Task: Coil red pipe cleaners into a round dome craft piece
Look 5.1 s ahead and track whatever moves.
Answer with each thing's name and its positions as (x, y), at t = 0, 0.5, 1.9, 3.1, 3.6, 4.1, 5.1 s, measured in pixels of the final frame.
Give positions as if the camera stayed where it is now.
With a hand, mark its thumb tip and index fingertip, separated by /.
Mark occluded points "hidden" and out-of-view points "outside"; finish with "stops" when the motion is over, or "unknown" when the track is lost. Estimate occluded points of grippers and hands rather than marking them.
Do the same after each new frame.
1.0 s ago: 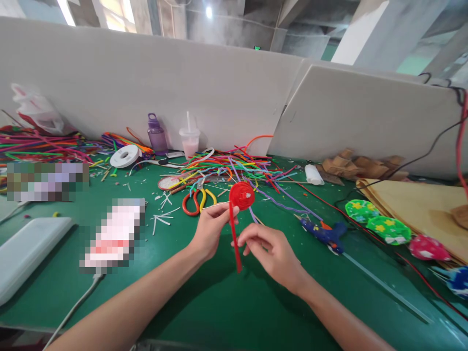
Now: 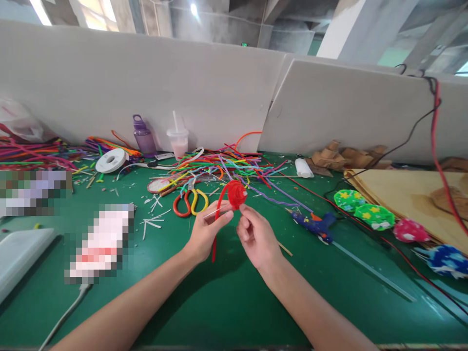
right hand: (240, 205)/(245, 215) (236, 208)/(239, 216) (239, 208)/(241, 215) (236, 206)/(235, 211) (236, 209)/(232, 214) (239, 207)/(236, 217) (239, 206)/(240, 211)

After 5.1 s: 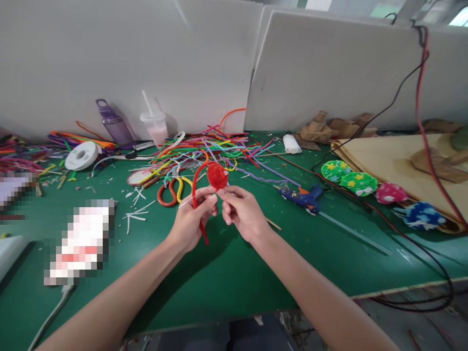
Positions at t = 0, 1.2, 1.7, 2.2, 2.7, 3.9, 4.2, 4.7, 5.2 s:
red pipe cleaner coil: (217, 175) (195, 168) (210, 170) (218, 168) (210, 181) (202, 178) (206, 180) (207, 179) (211, 180)
left hand: (219, 197)/(217, 191) (201, 185)/(194, 184) (210, 191)/(202, 190) (188, 175)/(206, 180) (206, 188)/(208, 190) (198, 183)/(196, 188) (204, 187)/(199, 191) (207, 188)/(201, 188) (211, 191)/(206, 191)
right hand: (218, 189)/(221, 195) (205, 237)/(208, 236) (205, 208)/(205, 203) (215, 197)/(216, 201) (217, 209)/(217, 215) (222, 214)/(223, 207) (212, 205)/(212, 205) (218, 193)/(221, 188) (223, 195)/(222, 198)

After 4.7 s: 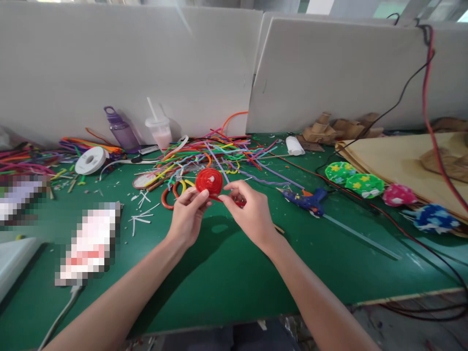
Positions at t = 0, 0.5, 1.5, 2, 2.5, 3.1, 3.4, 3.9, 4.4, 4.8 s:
red pipe cleaner coil: (209, 182) (214, 184) (218, 189) stops
blue hot glue gun: (306, 202) (306, 202) (305, 202) (297, 205) (291, 211) (279, 213) stops
left hand: (209, 191)/(204, 191) (213, 194)/(209, 194) (212, 197)/(209, 194) stops
right hand: (221, 196)/(223, 191) (226, 198)/(224, 201) (323, 198)/(300, 197) (308, 207)/(290, 196) (296, 232)/(274, 223) (286, 231)/(272, 227) (287, 231)/(272, 227) (286, 227)/(272, 228) (289, 235)/(275, 229) (288, 236)/(275, 229)

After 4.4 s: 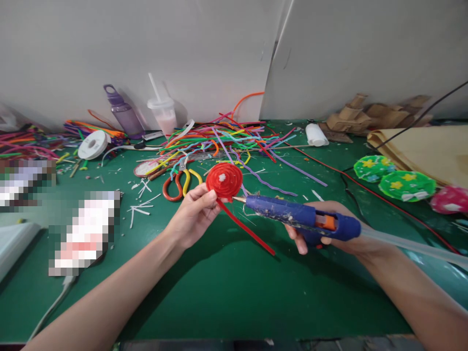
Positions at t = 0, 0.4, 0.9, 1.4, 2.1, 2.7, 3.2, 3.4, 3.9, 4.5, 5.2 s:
red pipe cleaner coil: (224, 181) (224, 182) (224, 182) (224, 182) (214, 173) (209, 170) stops
blue hot glue gun: (303, 218) (304, 219) (304, 217) (304, 217) (366, 212) (334, 203) stops
thin wooden stick: (274, 213) (274, 213) (274, 213) (274, 213) (274, 213) (274, 213) (276, 199) (245, 205) (241, 201) (241, 202) (266, 181)
left hand: (218, 194)/(214, 191) (219, 194)/(215, 191) (218, 193)/(214, 192) (219, 193)/(212, 193) (211, 182)/(204, 184) (207, 177)/(201, 180) (206, 179)/(199, 182) (205, 180)/(198, 183) (205, 179)/(200, 181) stops
right hand: (316, 248)/(292, 234) (313, 248)/(292, 234) (315, 244)/(296, 234) (315, 245)/(296, 232) (376, 225)/(344, 213) (339, 198)/(319, 186) (297, 212)/(295, 218) (275, 221)/(272, 225) (266, 219)/(264, 223) (264, 217)/(261, 220) (277, 211)/(275, 207)

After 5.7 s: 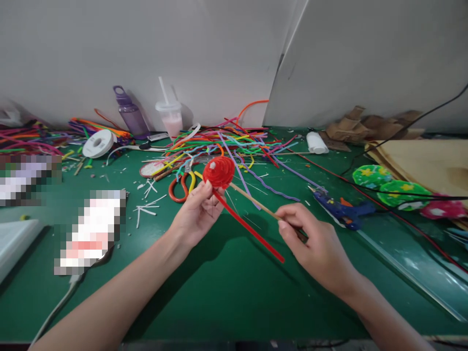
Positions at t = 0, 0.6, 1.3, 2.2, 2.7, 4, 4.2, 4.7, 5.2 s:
red pipe cleaner coil: (219, 173) (220, 174) (220, 174) (223, 179) (225, 186) (224, 177) (220, 177) (218, 176) (215, 177)
thin wooden stick: (260, 205) (259, 203) (257, 200) (254, 212) (252, 216) (275, 199) (255, 216) (209, 249) (206, 274)
left hand: (213, 182)/(211, 182) (215, 183)/(213, 182) (215, 184)/(211, 183) (217, 189)/(211, 190) (216, 202)/(209, 208) (219, 185)/(216, 185) (218, 185)/(213, 187) (213, 184)/(210, 185) (213, 184)/(209, 184)
right hand: (280, 222)/(276, 221) (286, 220)/(279, 218) (296, 218)/(282, 216) (281, 222)/(277, 222) (282, 225)/(278, 227) (264, 227)/(265, 227) (256, 235)/(252, 239) (232, 244)/(228, 250) (237, 261)/(236, 277)

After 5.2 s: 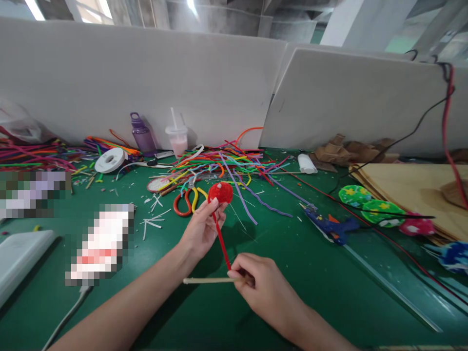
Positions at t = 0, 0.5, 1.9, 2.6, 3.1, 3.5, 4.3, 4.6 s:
red pipe cleaner coil: (220, 194) (221, 194) (227, 194) (222, 192) (219, 187) (228, 196) (252, 198) (244, 207)
thin wooden stick: (212, 281) (232, 248) (228, 238) (259, 240) (274, 208) (261, 213) (265, 216) hidden
left hand: (218, 200)/(214, 200) (222, 199)/(217, 199) (229, 204)/(227, 204) (220, 199)/(216, 199) (218, 197)/(213, 199) (223, 205)/(218, 207) (218, 196)/(228, 196) (235, 212)/(235, 212)
right hand: (238, 271)/(238, 284) (260, 245)/(256, 251) (258, 236)/(236, 209) (272, 242)/(253, 222) (283, 221)/(275, 213) (265, 203)/(252, 204) (262, 200)/(258, 203) (254, 205)/(250, 210)

